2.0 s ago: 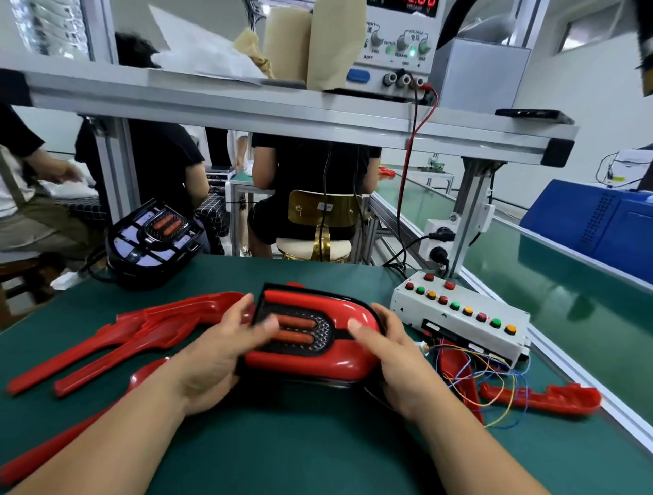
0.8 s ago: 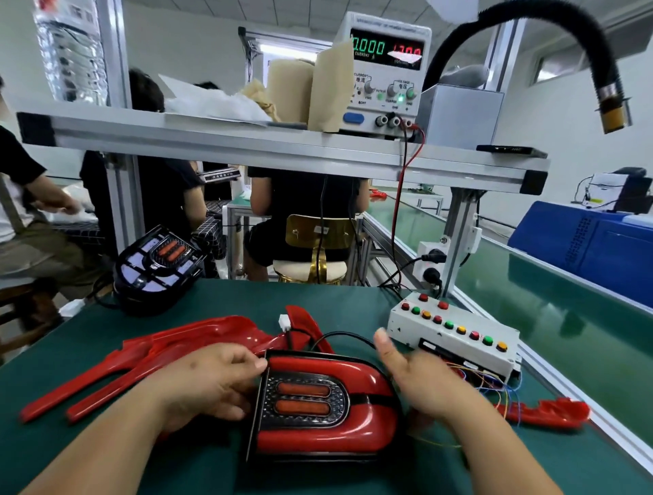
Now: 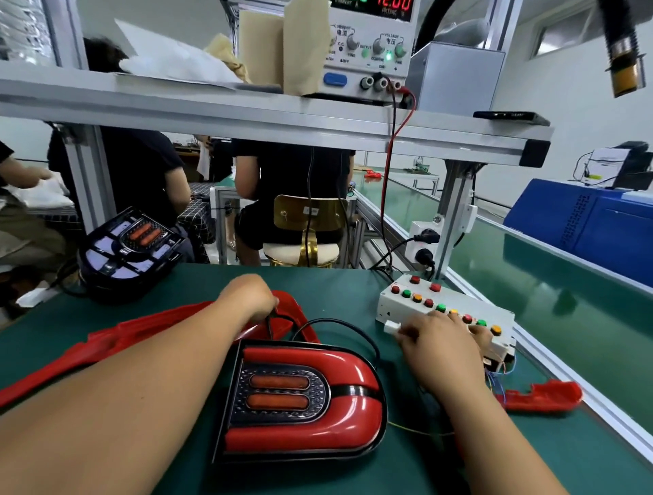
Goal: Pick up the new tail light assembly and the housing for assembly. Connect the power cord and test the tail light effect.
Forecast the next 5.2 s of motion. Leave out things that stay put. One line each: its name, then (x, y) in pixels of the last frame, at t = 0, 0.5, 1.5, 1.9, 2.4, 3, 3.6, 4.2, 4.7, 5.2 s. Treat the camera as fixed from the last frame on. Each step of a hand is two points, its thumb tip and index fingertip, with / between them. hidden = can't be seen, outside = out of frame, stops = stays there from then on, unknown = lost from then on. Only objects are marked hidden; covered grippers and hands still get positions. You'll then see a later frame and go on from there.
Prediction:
red-covered tail light: (303, 400) (303, 400) (303, 400) (303, 400) (303, 400) (303, 400) (303, 399) (288, 380) stops
white test connector with colored wires: (393, 328) (402, 288) (390, 295) (389, 304) (387, 304) (379, 311) hidden hidden hidden hidden
left hand: (276, 294)/(260, 300) (344, 242)/(352, 222) (379, 269)/(378, 292) (380, 276)/(377, 296) (382, 280)/(374, 301) (369, 283)/(372, 276) (247, 332)/(264, 338) (225, 326)/(240, 325) stops
right hand: (399, 328)/(400, 329) (407, 293)/(404, 297) (399, 299)/(396, 299) (396, 302)/(396, 311) (390, 301)/(391, 307) (396, 311)/(391, 315) (377, 298)/(385, 292) (358, 305)/(387, 290) (352, 308)/(377, 302) (353, 307)/(379, 301)

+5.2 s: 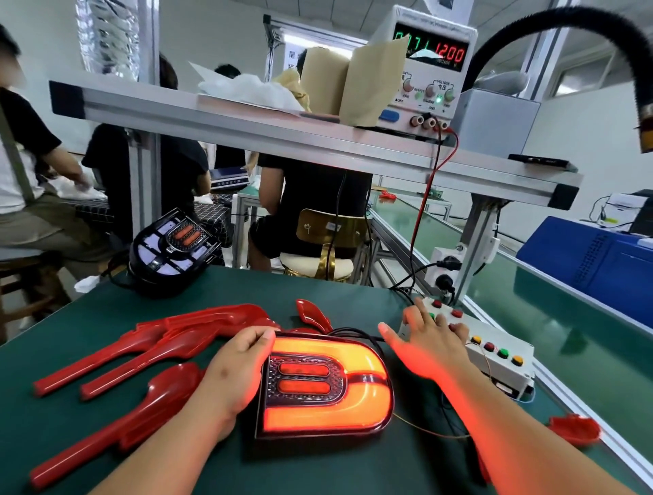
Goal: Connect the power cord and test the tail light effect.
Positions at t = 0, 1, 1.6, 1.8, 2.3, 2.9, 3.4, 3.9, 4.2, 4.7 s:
right hand: (381, 324)/(403, 321) (383, 321)/(408, 323) (440, 353)/(489, 346) (438, 352)/(489, 346) (425, 333)/(459, 324) (396, 337)/(435, 315) (398, 337)/(435, 315) (387, 327)/(416, 306) (384, 331)/(413, 306) (402, 314)/(415, 308)

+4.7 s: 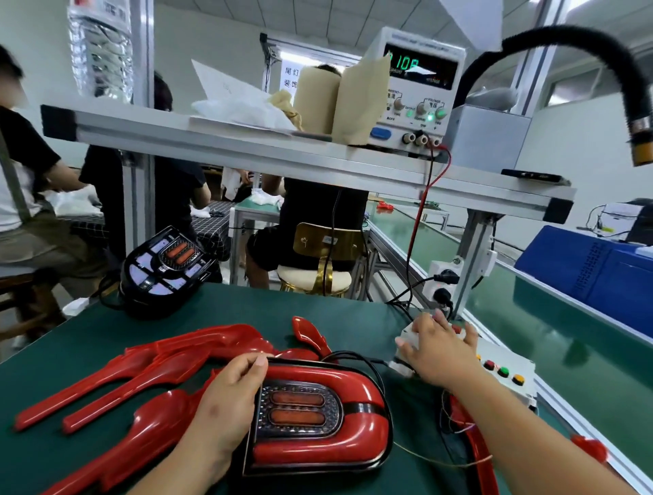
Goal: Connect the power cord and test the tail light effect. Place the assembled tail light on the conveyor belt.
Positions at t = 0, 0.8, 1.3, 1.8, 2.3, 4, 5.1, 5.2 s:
red-covered tail light: (316, 416) (312, 417) (315, 419) (323, 429) (321, 434) outside outside outside
white test connector with colored wires: (404, 369) (390, 364) hidden hidden hidden hidden hidden hidden
left hand: (263, 355)/(280, 358) (259, 353)/(277, 357) (262, 352)/(278, 353) (271, 351)/(292, 348) (272, 351)/(293, 351) outside outside outside
right hand: (398, 332)/(412, 325) (385, 360)/(390, 360) (374, 365)/(357, 370) (366, 359)/(347, 351) (346, 410)/(345, 364) outside outside outside

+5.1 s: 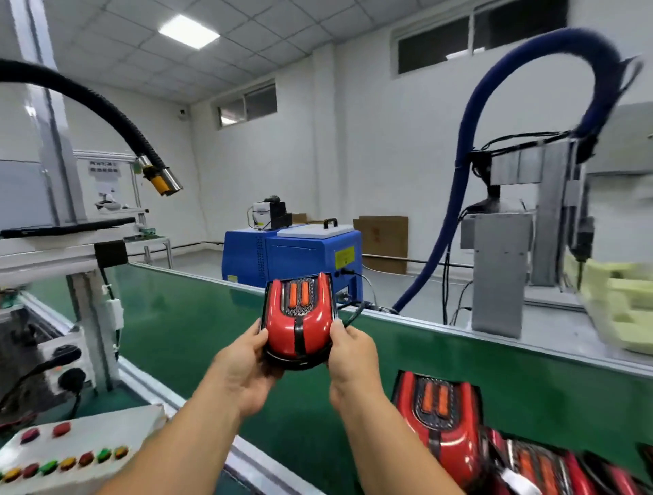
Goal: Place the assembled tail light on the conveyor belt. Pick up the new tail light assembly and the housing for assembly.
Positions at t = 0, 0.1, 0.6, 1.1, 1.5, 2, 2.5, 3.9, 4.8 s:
red-covered tail light: (298, 319) (336, 330) (575, 425) (580, 452) (577, 469) (570, 477) (441, 460) hidden hidden
left hand: (269, 334)/(285, 317) (302, 341)/(322, 323) (502, 412)/(501, 383) (500, 424)/(487, 403) (502, 429)/(487, 414) (501, 429)/(489, 427) (245, 379)/(248, 368) unknown
right hand: (331, 322)/(318, 332) (371, 337)/(362, 335) (645, 459)/outside (637, 482)/(648, 450) (636, 487)/(623, 466) (631, 437)/(627, 479) (269, 382)/(278, 422) outside unknown

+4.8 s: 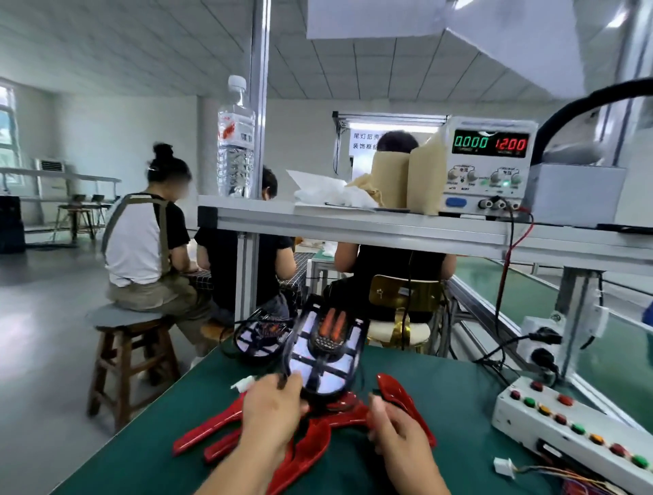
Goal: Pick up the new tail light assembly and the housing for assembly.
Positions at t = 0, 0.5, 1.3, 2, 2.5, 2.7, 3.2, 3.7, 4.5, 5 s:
black tail light assembly: (324, 350) (395, 428) (370, 485) (371, 491) (375, 490) (374, 490) outside (380, 494) outside (386, 491)
red curved housing piece: (402, 400) (401, 399) (400, 398) (335, 380) (400, 378) (396, 420) (392, 441) (391, 444) (387, 446) (394, 442)
left hand: (295, 374)/(302, 389) (283, 369)/(296, 394) (334, 407)/(342, 401) (352, 401)/(358, 396) (325, 409)/(339, 397) (318, 402)/(339, 399) (357, 424)/(354, 409) (357, 427)/(351, 415) (360, 430)/(355, 415) (361, 431)/(357, 417)
right hand: (367, 397)/(356, 411) (429, 400)/(409, 427) (429, 410)/(430, 421) (341, 357)/(345, 309) (446, 367)/(433, 353) (442, 410)/(431, 398) (428, 435)/(423, 443) (417, 442)/(420, 445) (415, 437)/(412, 456) (424, 444)/(416, 427)

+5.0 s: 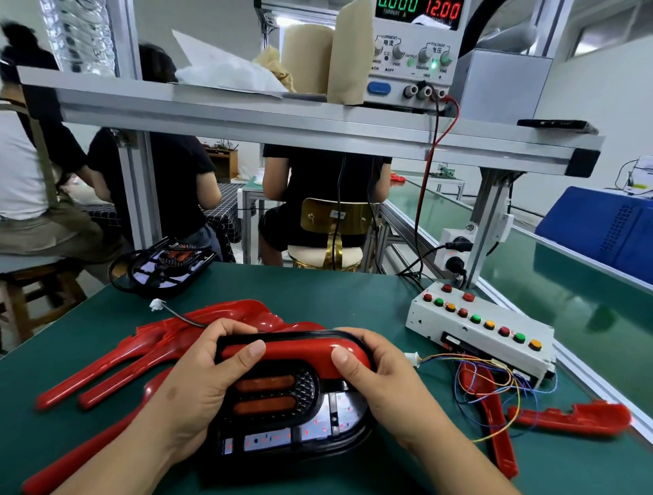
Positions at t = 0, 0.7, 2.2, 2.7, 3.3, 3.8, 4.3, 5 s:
black tail light assembly: (291, 400) (295, 400) (294, 398) (295, 399) (292, 401) (298, 399) (298, 393) (321, 396)
red curved housing piece: (97, 445) (97, 445) (97, 445) (97, 445) (97, 445) (97, 445) (129, 419) (311, 346)
left hand: (263, 348)/(260, 334) (262, 343)/(263, 331) (269, 347)/(273, 342) (269, 339)/(268, 324) (272, 346)/(268, 330) (256, 335)/(276, 340) (166, 423)/(151, 394) (301, 364)/(303, 325)
right hand: (331, 351)/(326, 336) (333, 352)/(331, 348) (339, 358)/(338, 336) (343, 360)/(332, 344) (337, 362)/(333, 351) (341, 357)/(333, 355) (346, 346)/(336, 366) (360, 311)/(347, 304)

